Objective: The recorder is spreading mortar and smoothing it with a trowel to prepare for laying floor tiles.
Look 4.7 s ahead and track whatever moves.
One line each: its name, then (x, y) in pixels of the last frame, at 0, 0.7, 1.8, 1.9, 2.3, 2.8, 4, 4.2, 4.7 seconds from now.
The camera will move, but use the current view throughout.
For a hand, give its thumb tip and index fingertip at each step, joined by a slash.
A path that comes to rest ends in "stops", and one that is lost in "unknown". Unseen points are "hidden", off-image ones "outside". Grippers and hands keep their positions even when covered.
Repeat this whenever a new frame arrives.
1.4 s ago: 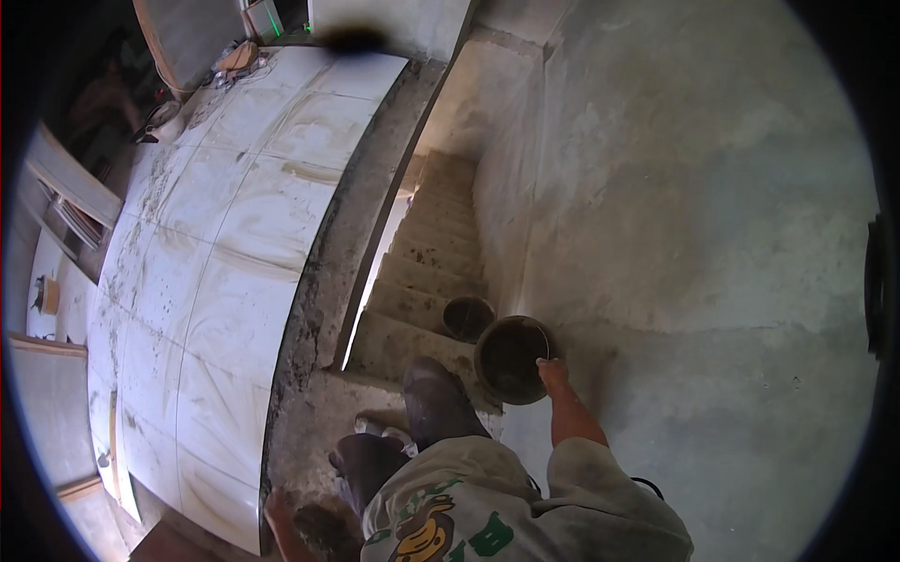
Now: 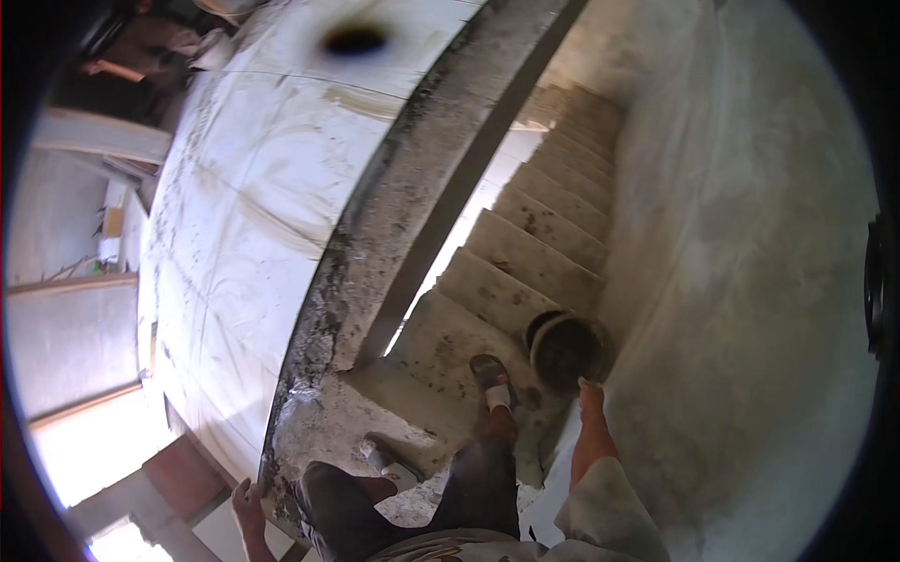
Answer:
pale cement bucket with yellow handle: outside outside outside outside outside outside (408, 558) (416, 557) outside
left hand: (251, 486)/(245, 481) (310, 556)/(307, 553) outside outside outside (363, 558)/(383, 560) outside outside outside
right hand: (578, 379)/(584, 382) (546, 323)/(551, 322) (248, 466)/(251, 453) (243, 462)/(246, 449) (203, 440)/(207, 426) (209, 486)/(210, 478) (217, 504)/(220, 495) (212, 504)/(214, 496) (223, 517)/(224, 510)

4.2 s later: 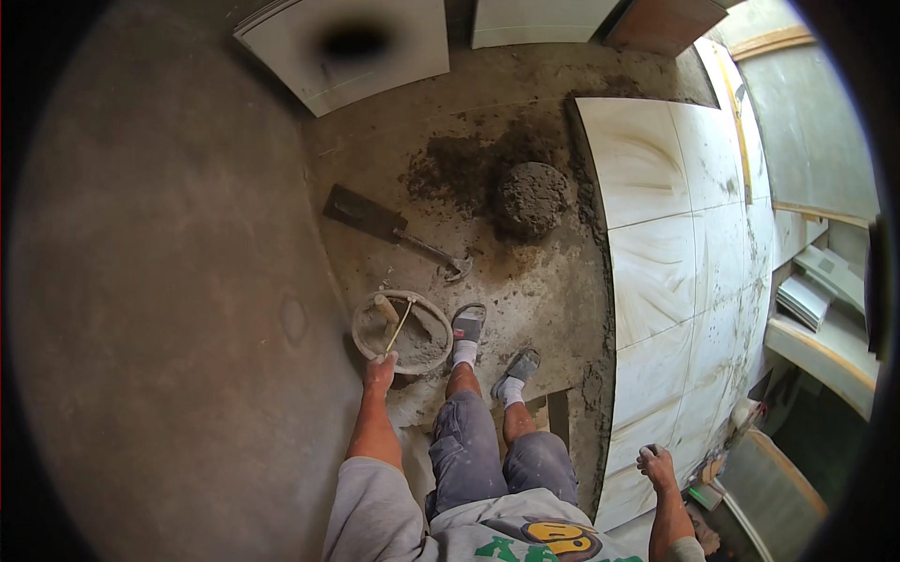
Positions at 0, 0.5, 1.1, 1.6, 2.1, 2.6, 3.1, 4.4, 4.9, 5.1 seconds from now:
pale cement bucket with yellow handle: (402, 332) (380, 312) (371, 302) (371, 300) stops
small wooden-handled trowel: (387, 311) (365, 289) (371, 283) (368, 278) stops
claw hammer: (436, 256) (436, 256) (436, 256) (436, 256) (436, 256) (436, 256) (457, 251) (366, 368) hidden hidden
left hand: (394, 353)/(387, 356) (372, 338)/(362, 341) (365, 339)/(351, 339) (380, 334)/(372, 332) (504, 338)/(497, 339) (501, 327)/(497, 332) (476, 321)/(471, 321) (429, 369)/(424, 364) (407, 342)/(399, 336) (392, 347)/(384, 343)
right hand: (644, 450)/(641, 453) (642, 426)/(639, 430) (626, 416)/(625, 418) (621, 365)/(623, 366) (594, 301)/(599, 300) (465, 273)/(468, 261) (485, 275)/(488, 270) (418, 341)/(410, 331) (393, 233)/(384, 225) (353, 212)/(342, 212)

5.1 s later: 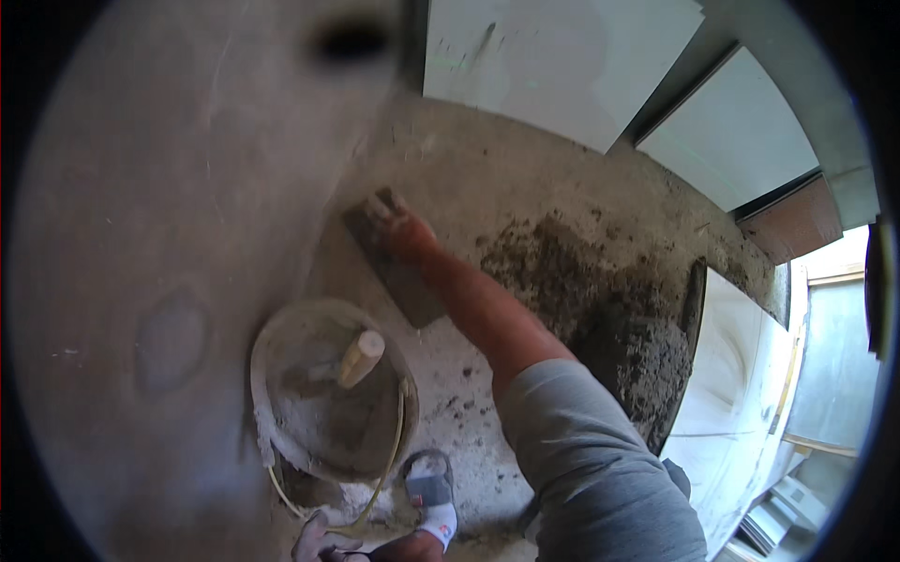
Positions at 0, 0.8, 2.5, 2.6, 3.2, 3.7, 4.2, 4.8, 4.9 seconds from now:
rectangular plastering trowel: (397, 259) (715, 333) (670, 338) (684, 353) (604, 428) (627, 373) (656, 403) (632, 342) (642, 336)
left hand: (349, 551)/(332, 524) (618, 371)/(585, 339) (699, 196)/(678, 190) (688, 187)/(668, 186) (682, 186)/(666, 190) (680, 198)/(662, 200) (685, 201)/(665, 205) (685, 220)/(665, 219) (689, 225)/(670, 222)
right hand: (388, 243)/(372, 233) (730, 344)/(730, 336) (685, 341)/(688, 350) (699, 355)/(702, 363) (626, 434)/(636, 435) (645, 365)/(653, 371) (671, 404)/(673, 412) (649, 344)/(655, 354) (655, 334)/(660, 347)

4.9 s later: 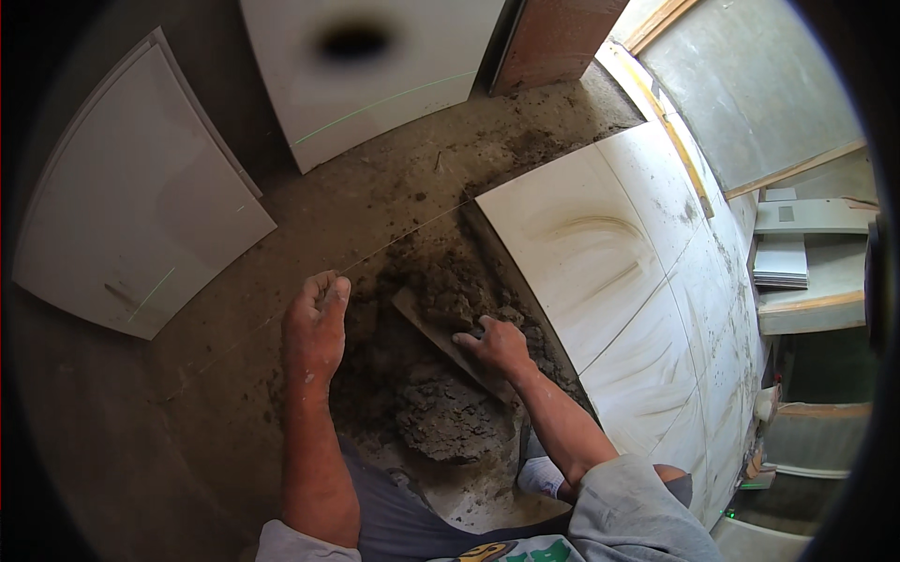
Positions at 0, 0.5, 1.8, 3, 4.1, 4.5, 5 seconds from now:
rectangular plastering trowel: (453, 344) (459, 297) (476, 289) (452, 326) (452, 316) (399, 366) (389, 356)
left hand: (341, 283)/(335, 284) (330, 299)/(325, 298) (369, 299)/(356, 294) (359, 304)/(350, 296) (313, 317)/(304, 314) (300, 299)/(297, 298) (272, 317)/(272, 316)
right hand: (457, 341)/(483, 332) (460, 289)/(485, 292) (477, 282)/(497, 286) (463, 321)/(487, 313) (457, 308)/(480, 307) (402, 364)/(428, 362) (393, 356)/(417, 349)

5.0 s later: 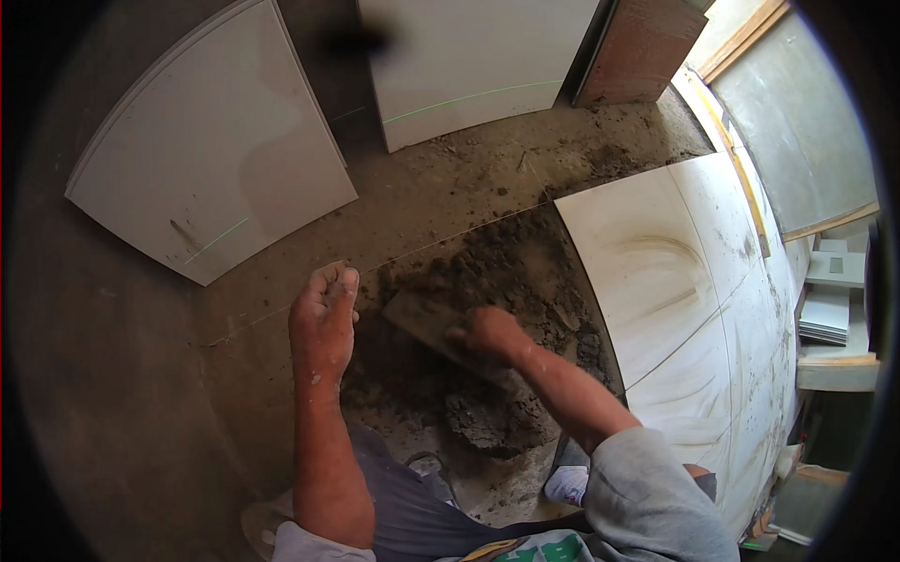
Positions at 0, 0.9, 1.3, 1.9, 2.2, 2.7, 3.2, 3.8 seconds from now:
rectangular plastering trowel: (446, 339) (530, 372) (472, 468) (541, 411) (542, 416) (574, 386) (554, 395) (557, 399)
left hand: (349, 270)/(344, 273) (389, 256)/(382, 257) (446, 252)/(437, 255) (461, 258)/(450, 258) (448, 258)/(438, 258) (468, 259)/(457, 256) (483, 263)/(471, 264) (481, 262)/(471, 264)
right hand: (451, 338)/(474, 336) (552, 390)/(559, 379) (487, 483)/(504, 476) (553, 407)/(566, 407) (550, 413)/(559, 414) (573, 384)/(581, 386) (561, 398)/(570, 398) (568, 400)/(575, 406)

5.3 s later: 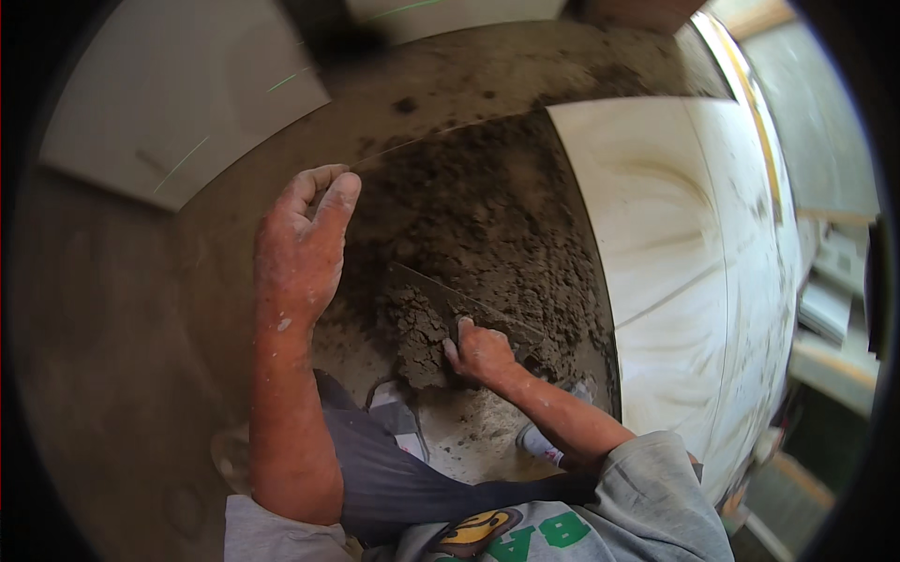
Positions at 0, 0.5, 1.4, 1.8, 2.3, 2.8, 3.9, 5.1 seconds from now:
rectangular plastering trowel: (464, 309) (448, 308) (445, 349) (443, 277) (428, 254) (463, 312) (499, 299) (497, 280)
left hand: (351, 182)/(343, 186) (273, 527)/(252, 506) outside/(298, 561) outside outside/(283, 553) outside/(296, 551) outside/(291, 547) (336, 555)/(302, 530)
right hand: (451, 344)/(469, 335) (461, 342)/(468, 323) (468, 381)/(476, 362) (481, 304)/(485, 275) (458, 263)/(463, 239) (484, 332)/(489, 309) (520, 323)/(529, 301) (509, 307)/(517, 289)

